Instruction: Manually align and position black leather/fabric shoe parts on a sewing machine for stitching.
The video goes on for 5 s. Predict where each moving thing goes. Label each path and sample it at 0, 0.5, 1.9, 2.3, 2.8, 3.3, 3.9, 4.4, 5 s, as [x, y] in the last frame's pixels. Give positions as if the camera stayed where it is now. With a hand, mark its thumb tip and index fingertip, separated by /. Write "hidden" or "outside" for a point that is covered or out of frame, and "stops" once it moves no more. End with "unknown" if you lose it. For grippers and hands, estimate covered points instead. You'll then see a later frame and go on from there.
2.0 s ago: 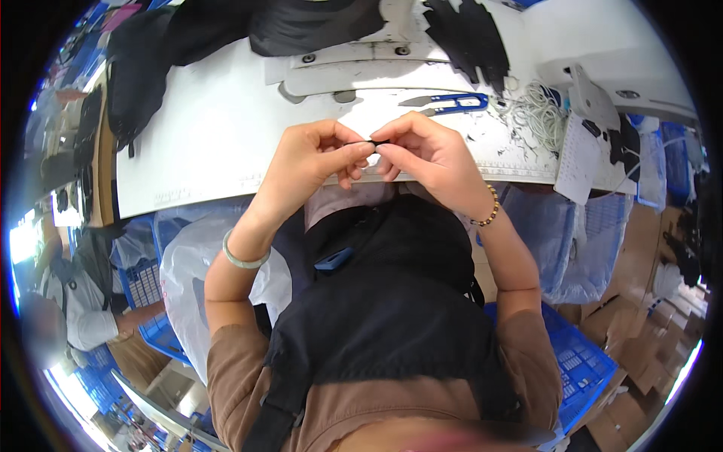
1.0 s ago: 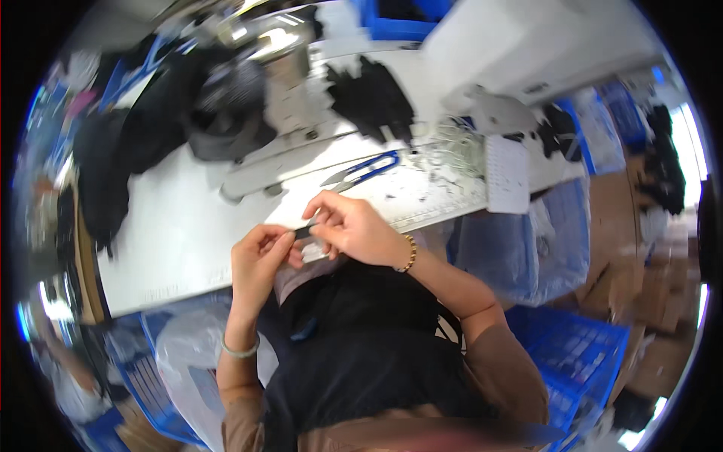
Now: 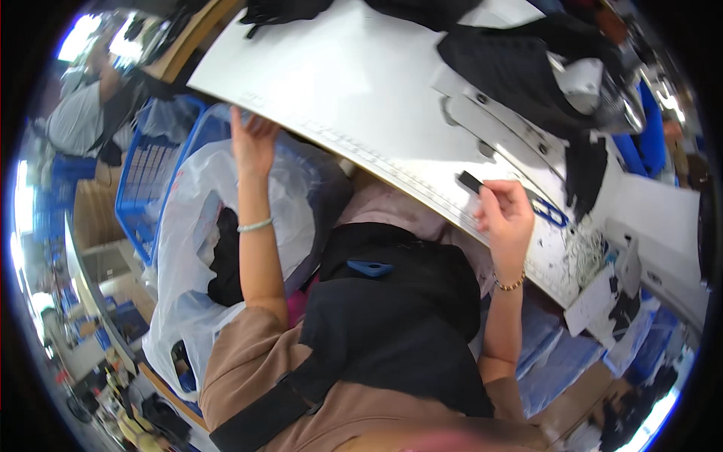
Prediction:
black webbing strip: [471, 182] [487, 180] [437, 151] [401, 151] [449, 157] [495, 175] [536, 172] [527, 176] [537, 169]
white plastic drawer: hidden [234, 121] [235, 139] [230, 130] hidden hidden hidden hidden hidden
left hand: [236, 108]/[261, 107] [213, 142]/[251, 155] [219, 167]/[243, 188] [209, 141]/[246, 151] [221, 99]/[260, 104] [458, 169]/[472, 148] [532, 164]/[531, 158] [519, 175]/[521, 162] [529, 156]/[525, 154]
right hand: [485, 190]/[486, 187] [498, 187]/[496, 181] [448, 153]/[446, 148] [417, 159]/[416, 154] [458, 171]/[459, 169] [505, 192]/[507, 187] [543, 190]/[547, 182] [536, 177]/[540, 167] [544, 190]/[553, 165]

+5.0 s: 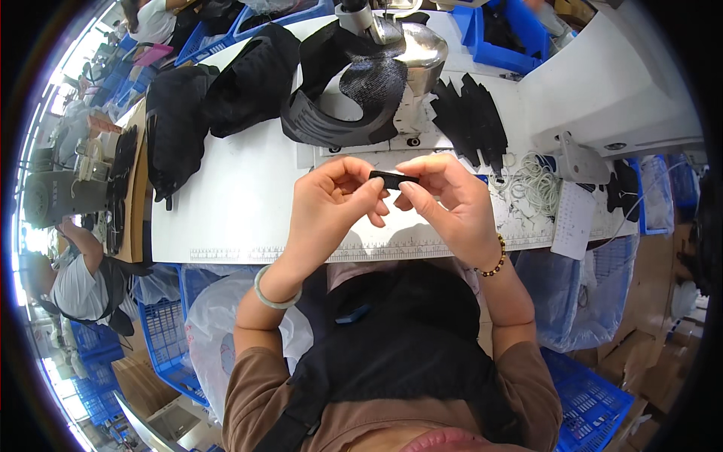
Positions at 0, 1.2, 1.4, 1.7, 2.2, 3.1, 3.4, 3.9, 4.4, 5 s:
black webbing strip: [392, 180] [375, 71] [376, 67] [380, 68] [380, 69] [381, 72] [381, 65] [385, 55] [377, 55] hidden
black mesh shoe upper: [345, 90] [354, 105] [356, 93] [358, 99] [364, 98] [362, 101] [355, 106] [348, 109] [356, 113] [357, 120]
left hand: [376, 177]/[376, 175] [352, 66]/[353, 76] [354, 60]/[356, 76] [358, 64]/[360, 80] [363, 65]/[357, 82] [368, 66]/[360, 76] [368, 57]/[369, 68] [364, 52]/[370, 53] [362, 41]/[366, 47] [362, 44]/[369, 53]
right hand: [409, 192]/[406, 163] [397, 97]/[423, 98] [395, 99]/[408, 76] [397, 106]/[395, 76] [395, 114]/[394, 79] [396, 111]/[394, 80] [401, 105]/[395, 76] [398, 97]/[393, 66] [399, 91]/[419, 67] [405, 101]/[434, 94]

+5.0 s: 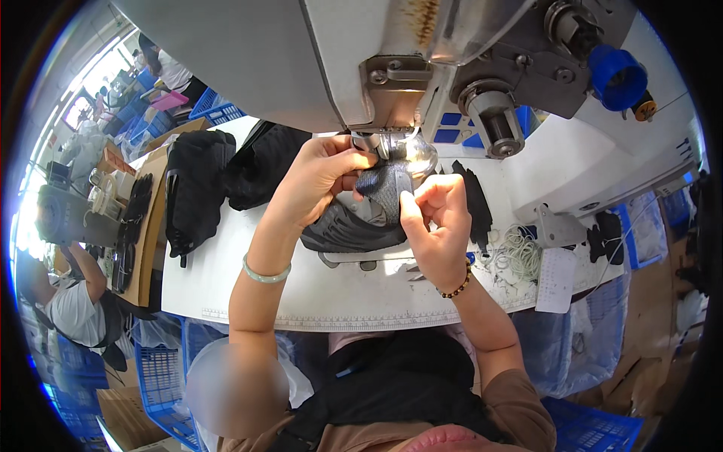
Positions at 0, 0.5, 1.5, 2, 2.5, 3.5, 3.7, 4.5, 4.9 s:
black webbing strip: hidden hidden [287, 247] [289, 255] [298, 265] hidden hidden hidden hidden
black mesh shoe upper: [361, 208] [363, 208] [294, 243] [282, 240] [290, 240] [184, 231] [188, 211] [191, 193] [191, 193]
left hand: [369, 148]/[374, 156] [365, 150]/[374, 153] [289, 282]/[313, 285] [294, 262]/[304, 257] [287, 268]/[290, 255] [148, 247]/[151, 239] [152, 218]/[156, 213] [277, 144]/[269, 137] [270, 137]/[255, 142]
right hand: [403, 200]/[426, 193] [411, 191]/[431, 186] [305, 250]/[302, 238] [300, 258]/[282, 250] [321, 275]/[297, 288] [223, 306]/[220, 300] [204, 286]/[204, 281] [333, 289]/[312, 281] [333, 287]/[317, 279]

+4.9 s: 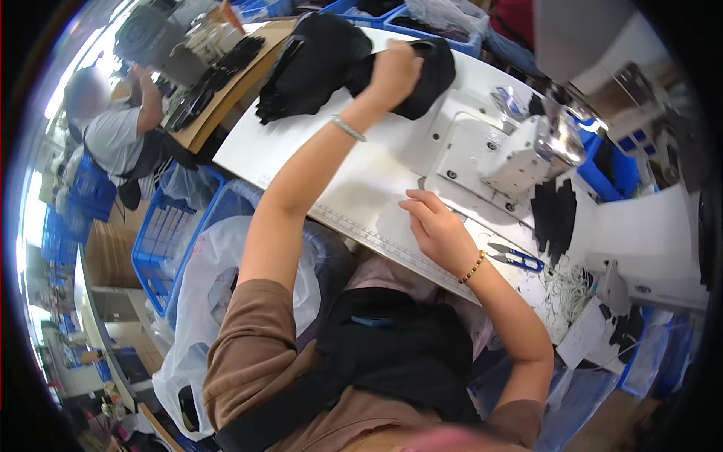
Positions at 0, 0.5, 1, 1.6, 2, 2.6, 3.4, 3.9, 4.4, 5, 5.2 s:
black mesh shoe upper: [409, 77] [416, 103] [489, 152] [516, 145] [501, 148] stops
black webbing strip: hidden hidden hidden hidden hidden hidden [524, 231] [523, 220] [536, 232] [530, 257] [527, 253]
black webbing strip: hidden hidden hidden hidden hidden hidden [526, 218] [522, 215] [504, 224] [520, 213] [520, 213]
left hand: [423, 59]/[406, 55] [355, 85]/[376, 94] [503, 129]/[483, 144] [533, 103]/[533, 107] [486, 165]/[490, 158] [478, 218]/[489, 212] [526, 226]/[519, 230] [516, 227]/[512, 230] [502, 217]/[491, 209] [522, 252]/[535, 245] [522, 250]/[530, 243]
right hand: [416, 221]/[408, 204] [433, 196]/[422, 154] [506, 177]/[485, 187] [539, 163]/[518, 165] [562, 237]/[564, 232] [540, 238]/[543, 235] [526, 251]/[527, 249] [518, 245]/[520, 240] [542, 243]/[534, 239] [536, 258]/[537, 253] [534, 257]/[535, 252]

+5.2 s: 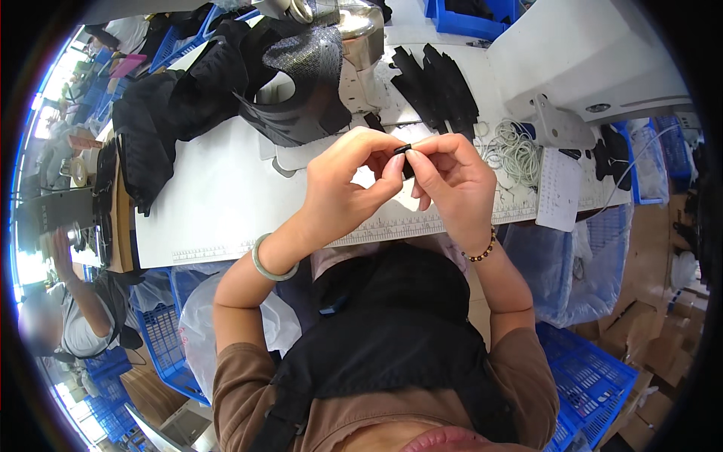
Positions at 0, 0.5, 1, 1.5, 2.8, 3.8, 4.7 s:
black mesh shoe upper: [294, 85] [294, 85] [294, 85] [294, 85] [311, 84] [307, 87] [304, 89]
black webbing strip: [406, 159] [386, 160] [375, 166] [360, 157] [318, 45] [318, 45] [319, 37]
left hand: [398, 161]/[401, 147] [378, 154]/[376, 153] [354, 169]/[353, 170] [336, 158]/[338, 161] [295, 44]/[296, 61] [300, 44]/[300, 52] [298, 38]/[307, 39]
right hand: [415, 159]/[415, 152] [393, 156]/[393, 136] [383, 192]/[371, 154] [362, 179]/[361, 136] [345, 79]/[335, 49] stops

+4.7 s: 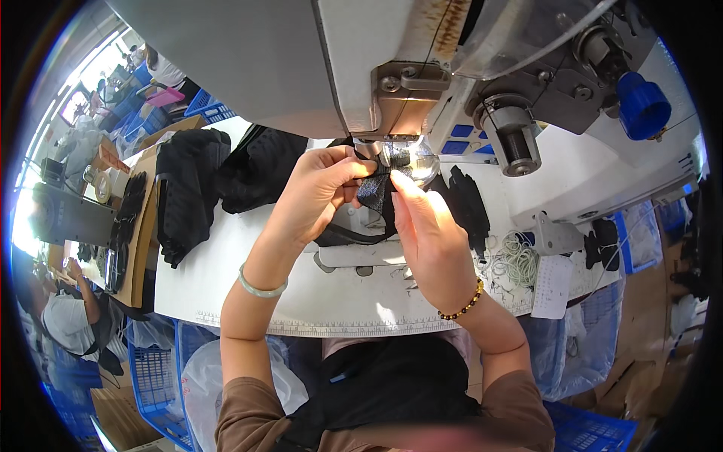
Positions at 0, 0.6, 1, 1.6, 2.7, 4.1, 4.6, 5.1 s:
black mesh shoe upper: [361, 206] [365, 213] [372, 211] [372, 215] [258, 256] [249, 248] [131, 279] [147, 327]
black webbing strip: [384, 166] hidden hidden [384, 168] [276, 266] hidden hidden hidden
left hand: [366, 161]/[373, 164] [368, 142]/[377, 153] [365, 157]/[369, 165] [363, 160]/[364, 171] [279, 269]/[287, 260] [180, 229]/[175, 234] [106, 300]/[110, 299] [114, 343]/[113, 323]
right hand: [399, 207]/[397, 180] [403, 193]/[421, 179] [402, 206]/[424, 196] [424, 201]/[440, 194] [285, 274]/[267, 264] [266, 276]/[264, 256] [94, 234]/[83, 218] [199, 268]/[192, 262]

